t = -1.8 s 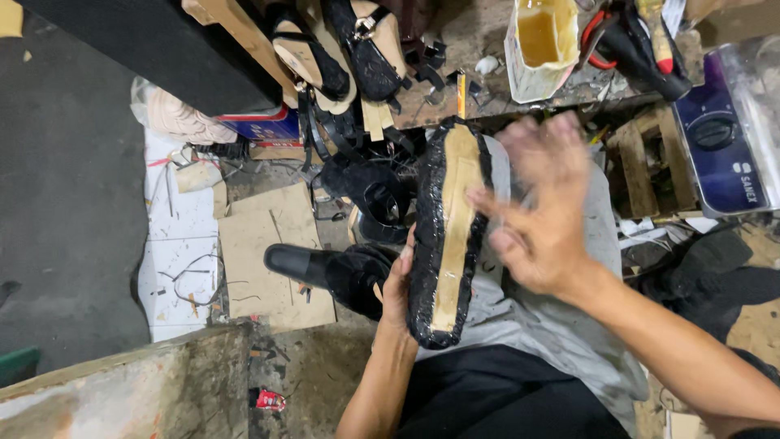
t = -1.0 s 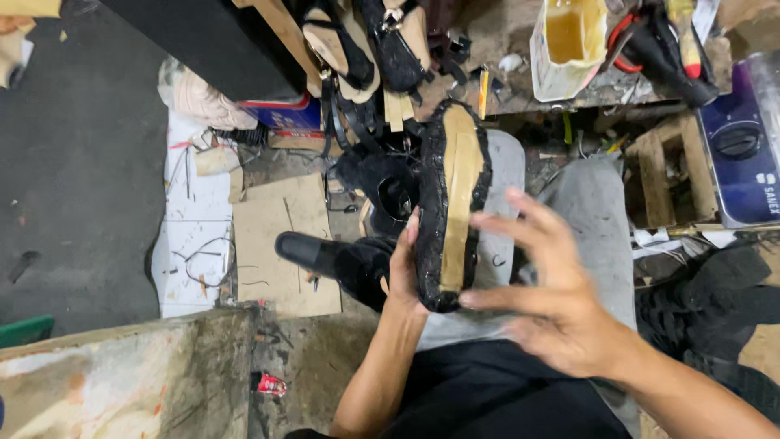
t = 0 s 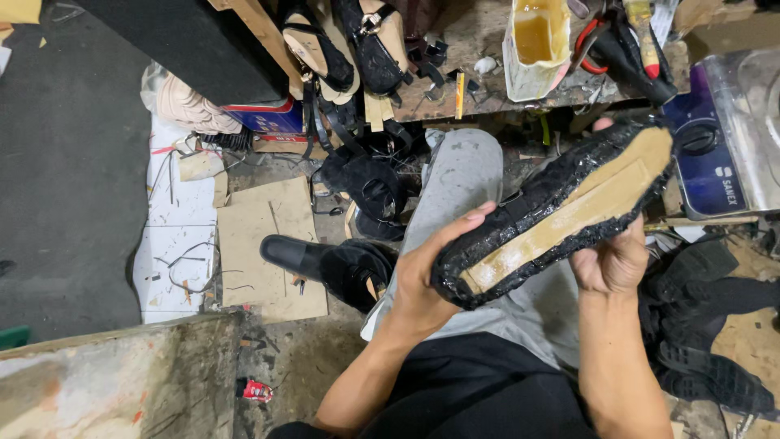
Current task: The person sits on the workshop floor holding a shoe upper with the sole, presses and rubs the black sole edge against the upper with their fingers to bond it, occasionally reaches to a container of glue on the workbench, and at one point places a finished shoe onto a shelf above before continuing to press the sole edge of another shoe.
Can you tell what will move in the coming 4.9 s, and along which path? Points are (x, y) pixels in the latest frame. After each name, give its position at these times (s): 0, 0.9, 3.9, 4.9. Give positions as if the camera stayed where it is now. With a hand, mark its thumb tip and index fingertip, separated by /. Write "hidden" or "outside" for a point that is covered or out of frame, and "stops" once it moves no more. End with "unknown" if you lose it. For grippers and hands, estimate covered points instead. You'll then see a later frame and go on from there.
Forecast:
black sandal with tan underside: (555, 213) (518, 208) outside outside
left hand: (496, 277)/(478, 219) (475, 284)/(464, 249) outside (455, 228)/(423, 200)
right hand: (616, 223)/(616, 163) (504, 346)/(496, 295) outside unknown

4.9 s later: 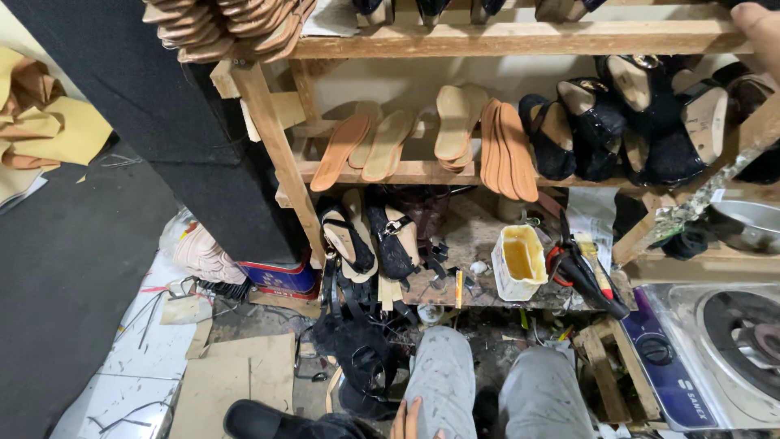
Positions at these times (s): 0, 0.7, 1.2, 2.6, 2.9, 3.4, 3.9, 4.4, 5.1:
black sandal with tan underside and gold buckle: hidden (676, 260) (461, 409) (449, 392) (441, 412) (444, 399) (479, 382) (488, 394) (489, 404)
left hand: (450, 414)/(418, 378) (452, 419)/(431, 375) (474, 427)/(454, 381) (437, 430)/(410, 374) outside/(410, 394) (442, 434)/(421, 389) (483, 435)/(468, 398) outside/(479, 417) outside/(481, 422)

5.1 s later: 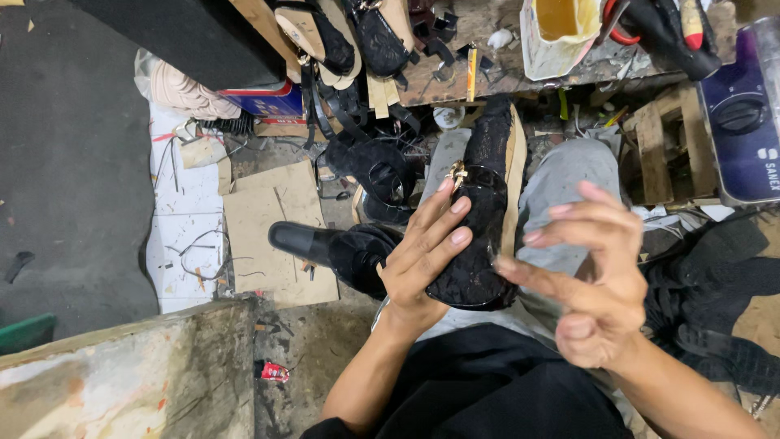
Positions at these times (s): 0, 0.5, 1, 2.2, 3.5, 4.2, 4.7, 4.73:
black sandal with tan underside and gold buckle: (485, 207) (484, 209) (482, 214) (490, 226) stops
left hand: (487, 258)/(470, 228) (485, 256)/(470, 225) (486, 261)/(469, 223) (482, 264)/(472, 218) (470, 253)/(466, 212) (476, 262)/(476, 213) (492, 269)/(482, 231) (493, 269)/(482, 233)
right hand: (564, 307)/(506, 250) (535, 294)/(505, 238) (548, 310)/(493, 258) (518, 304)/(498, 257) (527, 301)/(507, 258) (539, 318)/(511, 268) (552, 303)/(514, 265) (553, 301)/(515, 263)

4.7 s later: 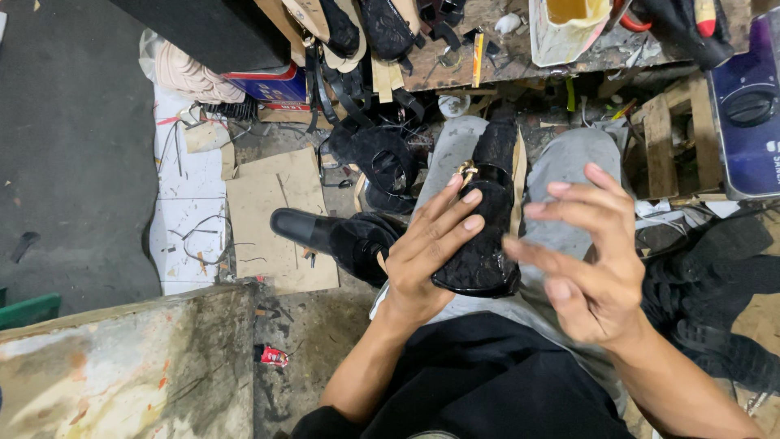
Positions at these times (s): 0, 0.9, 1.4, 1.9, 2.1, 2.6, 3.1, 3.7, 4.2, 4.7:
black sandal with tan underside and gold buckle: (490, 210) (483, 202) (454, 205) (434, 209) (443, 193) (473, 202) (479, 216) (485, 221) (491, 233) (479, 244)
left hand: (491, 255)/(481, 217) (486, 254)/(478, 218) (452, 242)/(429, 194) (428, 236)/(405, 201) (445, 232)/(425, 198) (475, 246)/(460, 212) (474, 254)/(469, 219) (471, 253)/(472, 213) (488, 262)/(479, 214) (486, 279)/(468, 211)
right hand: (549, 284)/(513, 248) (549, 271)/(512, 244) (612, 74)/(590, 66) outside (575, 44)/(569, 65) (555, 274)/(498, 213) (553, 294)/(504, 243) (546, 284)/(510, 234) (552, 290)/(509, 236) (538, 296)/(500, 237)

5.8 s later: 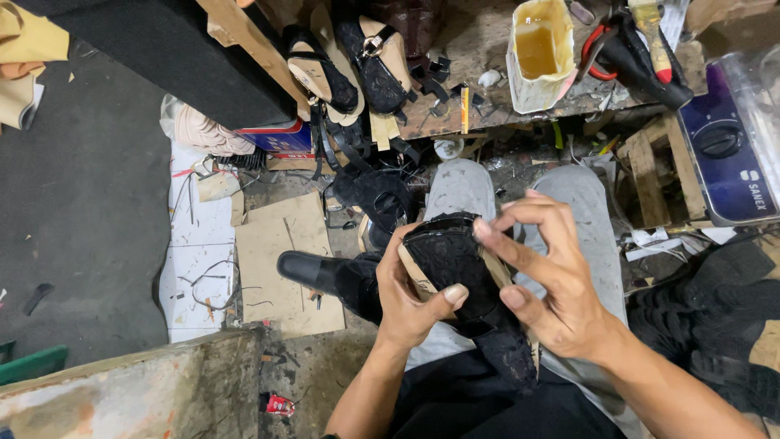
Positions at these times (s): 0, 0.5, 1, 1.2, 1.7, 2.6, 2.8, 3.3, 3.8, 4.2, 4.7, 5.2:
black sandal with tan underside and gold buckle: (473, 296) (479, 297) (470, 292) (455, 289) (438, 282) (457, 292) (455, 298) (456, 316) (454, 332) (452, 335) (452, 330) (450, 315)
left hand: (460, 288)/(436, 229) (458, 280)/(441, 224) (430, 248)/(432, 207) (393, 229)/(431, 214) (392, 244)/(422, 217) (422, 252)/(426, 212) (421, 257)/(427, 216) (418, 269)/(432, 220) (418, 297)/(428, 235) (419, 298)/(428, 240) (423, 292)/(430, 237) (417, 285)/(431, 227)
right hand: (503, 292)/(480, 228) (502, 280)/(481, 229) (524, 252)/(481, 236) (646, 97)/(590, 90) (525, 64)/(563, 58) (467, 269)/(466, 208) (464, 276)/(463, 216) (474, 296)/(466, 247) (477, 326)/(465, 285) (490, 340)/(470, 301) (488, 318)/(469, 286) (491, 301)/(475, 263)

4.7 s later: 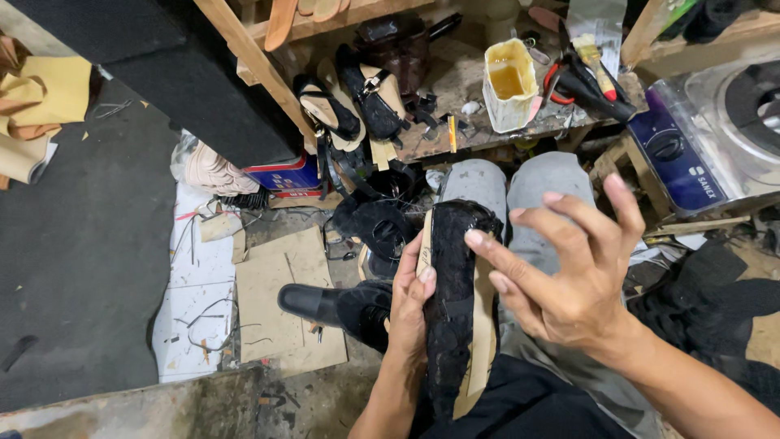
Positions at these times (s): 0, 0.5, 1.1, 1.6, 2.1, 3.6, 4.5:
black sandal with tan underside and gold buckle: (461, 311) (458, 297) (456, 279) (443, 280) (414, 245) (473, 211) (480, 230)
left hand: (432, 272)/(433, 230) (426, 265)/(433, 222) (421, 247)/(428, 215) (402, 246)/(446, 230) (380, 253)/(366, 241) (480, 250)/(466, 214) (479, 258)/(467, 212)
right hand: (494, 273)/(474, 242) (495, 256)/(478, 223) (493, 220)/(475, 193) (512, 199)/(495, 181) (515, 73)/(524, 68) (559, 234)/(504, 219) (548, 245)/(504, 228)

